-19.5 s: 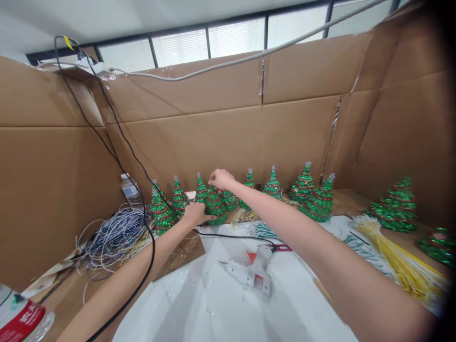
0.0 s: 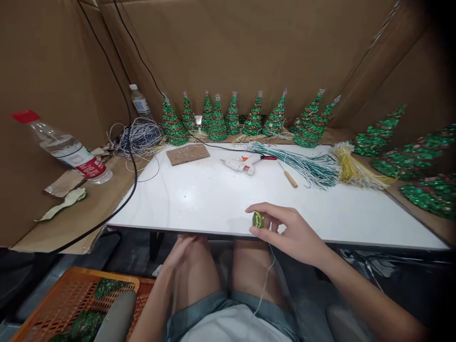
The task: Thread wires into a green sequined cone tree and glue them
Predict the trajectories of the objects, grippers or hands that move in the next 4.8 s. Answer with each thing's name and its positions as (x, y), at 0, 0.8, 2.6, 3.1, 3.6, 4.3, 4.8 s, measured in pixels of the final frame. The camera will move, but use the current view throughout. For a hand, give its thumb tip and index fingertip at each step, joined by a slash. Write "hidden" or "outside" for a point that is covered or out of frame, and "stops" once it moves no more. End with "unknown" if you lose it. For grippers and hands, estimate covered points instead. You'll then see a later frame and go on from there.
small green leaf-shaped piece: (258, 220) (265, 212) (240, 188) (230, 192) (214, 215) (195, 216) (183, 200)
right hand: (250, 228)/(245, 215) (258, 218)/(252, 206) (238, 188)/(235, 188) (229, 192)/(227, 191) (216, 216)/(212, 218) (199, 207)/(199, 208) (190, 195)/(189, 195)

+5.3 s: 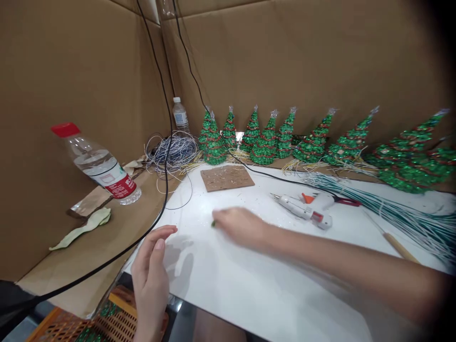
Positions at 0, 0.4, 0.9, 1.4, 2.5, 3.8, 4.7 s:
small green leaf-shaped piece: (214, 223) (191, 252) (204, 224) (211, 214) (189, 214) hidden (231, 195)
left hand: (161, 240)/(172, 233) (139, 249)/(155, 234) (132, 251)/(156, 235) (134, 250)/(155, 235) (102, 277)/(137, 244) (102, 292)/(131, 255) (119, 273)/(131, 255)
right hand: (224, 227)/(219, 228) (209, 243)/(200, 240) (217, 227)/(210, 225) (224, 220)/(218, 218) (201, 220)/(192, 216) (183, 202)/(176, 200) (229, 192)/(235, 197)

